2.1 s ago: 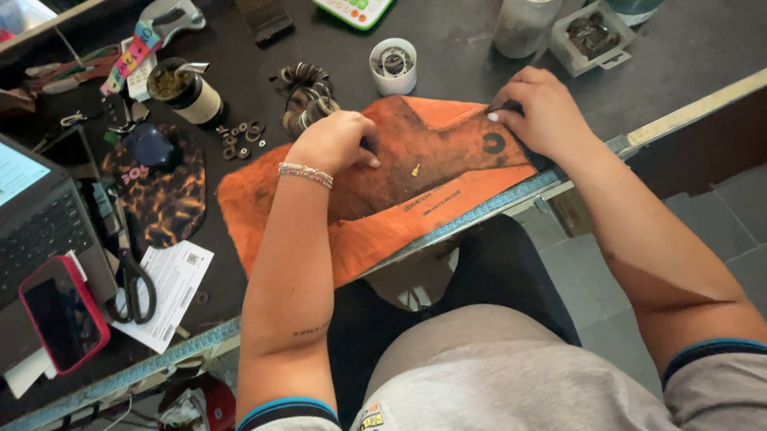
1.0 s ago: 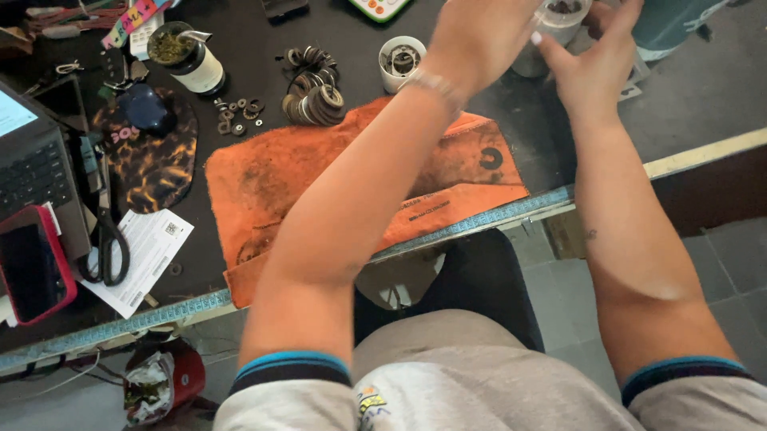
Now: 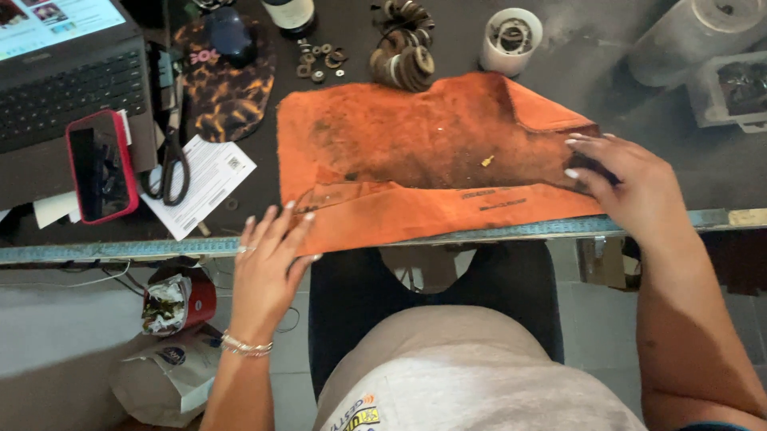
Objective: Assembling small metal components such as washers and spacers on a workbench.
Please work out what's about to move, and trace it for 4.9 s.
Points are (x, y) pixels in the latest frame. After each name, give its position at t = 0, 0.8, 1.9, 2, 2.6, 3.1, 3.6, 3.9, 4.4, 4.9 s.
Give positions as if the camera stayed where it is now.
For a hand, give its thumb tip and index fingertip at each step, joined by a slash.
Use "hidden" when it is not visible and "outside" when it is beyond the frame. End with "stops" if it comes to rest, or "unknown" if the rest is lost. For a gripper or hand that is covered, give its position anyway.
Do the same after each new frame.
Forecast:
stained orange cloth: (431, 165) (420, 171) (447, 170) (444, 170) (440, 162) (440, 162) (440, 162) (440, 162) (440, 162) (449, 179)
large black washer: (585, 164) (461, 166) stops
tiny silver washer: (339, 73) (339, 73) (339, 73) (339, 73) (339, 73) (339, 73) (339, 73) (339, 73) (339, 73) (350, 84)
left hand: (316, 256)/(310, 215) (283, 267)/(302, 255) (436, 208)/(428, 165) (435, 213)/(428, 158) (386, 95)/(366, 81) (342, 50)/(329, 50) (406, 52)/(408, 48) (366, 26)/outside (316, 40)/(303, 11) (349, 83)/(321, 13)
right hand: (577, 174)/(574, 146) (504, 236)/(493, 194) (550, 187)/(542, 166) (500, 194)/(507, 158) (515, 20)/outside (474, 9)/outside (428, 64)/(425, 37) (501, 2)/outside (425, 101)/(416, 53) (396, 204)/(374, 208)

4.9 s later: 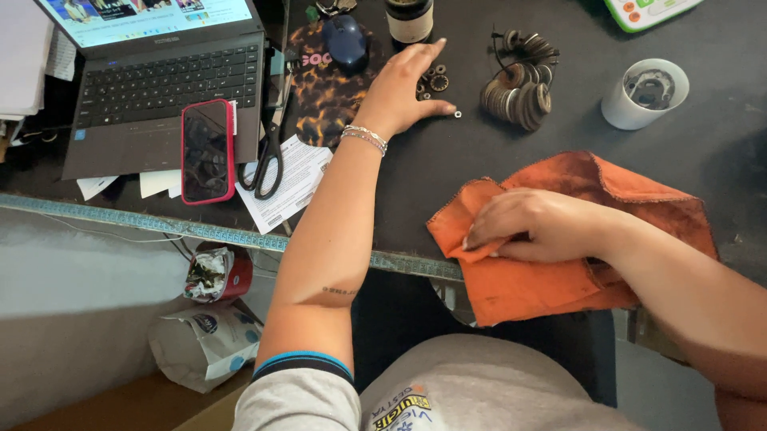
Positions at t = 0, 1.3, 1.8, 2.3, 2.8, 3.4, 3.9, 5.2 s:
stained orange cloth: (563, 239) (542, 250) stops
thin metal ring: (439, 83) (439, 83) (445, 137) (470, 135) hidden hidden hidden hidden
tiny silver washer: (458, 114) (478, 130) stops
left hand: (452, 110)/(442, 39) (417, 136)/(428, 108) (421, 125)/(427, 99) (449, 130)/(452, 107) (449, 119)/(449, 113) (449, 93)/(449, 91) (429, 100)/(413, 102) (421, 119)/(434, 102)
right hand: (494, 250)/(469, 250) (493, 161)/(482, 135) (470, 142)/(473, 121) (474, 136)/(477, 130) (655, 52)/(666, 43) (668, 44)/(692, 59) (500, 158)/(495, 136) (504, 160)/(495, 140)

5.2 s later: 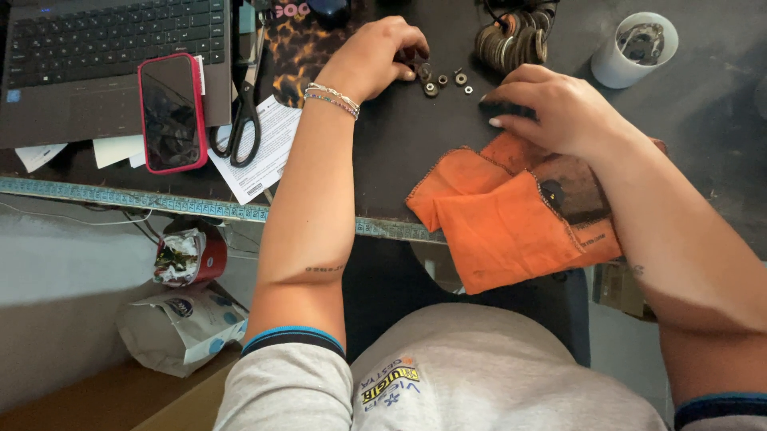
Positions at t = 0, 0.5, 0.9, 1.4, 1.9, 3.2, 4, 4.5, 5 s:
round brass spacer: (430, 89) (430, 89) (430, 89) (430, 89) (430, 89) (430, 89) (444, 95) (452, 98) (436, 85)
left hand: (407, 78)/(422, 60) (403, 40)/(414, 40) (411, 53)/(415, 46) (417, 45)/(415, 44) (445, 60)/(429, 57) (430, 70)/(438, 64) (453, 101)/(450, 94) (442, 108)/(458, 85) (450, 70)/(442, 71)
right hand: (496, 121)/(486, 100) (500, 123)/(488, 103) (500, 123)/(488, 104) (500, 122)/(489, 103) (500, 124)/(488, 103) (502, 124)/(489, 100) (486, 104)/(484, 97) (489, 96)/(489, 94) (485, 113)/(488, 102)

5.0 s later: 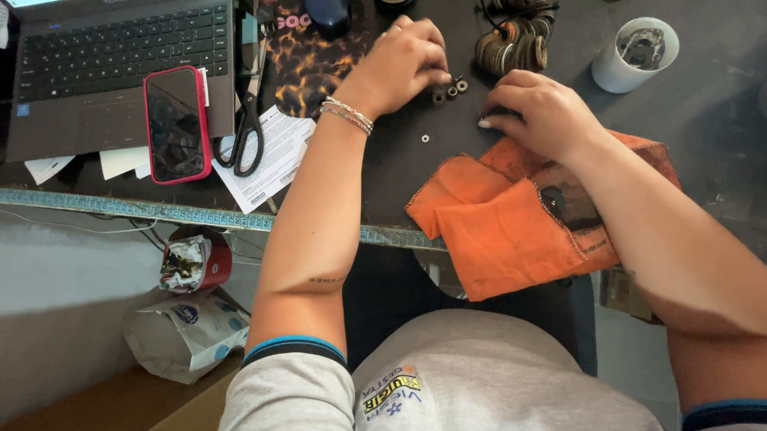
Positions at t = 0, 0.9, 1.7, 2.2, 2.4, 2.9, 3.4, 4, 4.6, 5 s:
small brass washer: (461, 85) (461, 85) (461, 85) (472, 90) (477, 92) (489, 97) (452, 91) (467, 95) (464, 98) (461, 101)
left hand: (449, 79)/(441, 79) (414, 151)/(418, 125) (429, 138)/(439, 124) (476, 96)/(468, 100) (495, 78)/(493, 82) (498, 58)/(503, 87) (407, 18)/(412, 18) (420, 75)/(431, 79) (437, 70)/(434, 72) (419, 75)/(434, 82)
right hand: (485, 120)/(488, 110) (490, 118)/(494, 108) (501, 98)/(502, 91) (504, 105)/(500, 99) (506, 98)/(517, 108) (507, 88)/(498, 83) (469, 109)/(459, 85) (489, 97)/(484, 90) (465, 96)/(468, 88) (469, 96)/(480, 89)

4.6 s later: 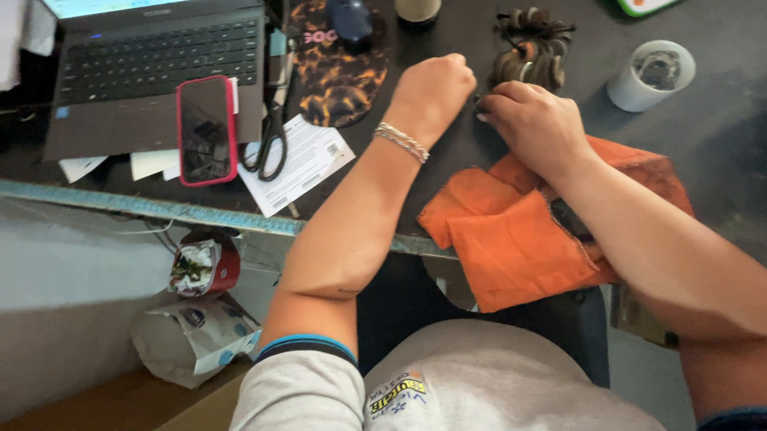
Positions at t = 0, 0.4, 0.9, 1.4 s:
left hand: (457, 88)/(454, 90) (439, 92)/(454, 99) (452, 96)/(453, 95) (463, 79)/(449, 93)

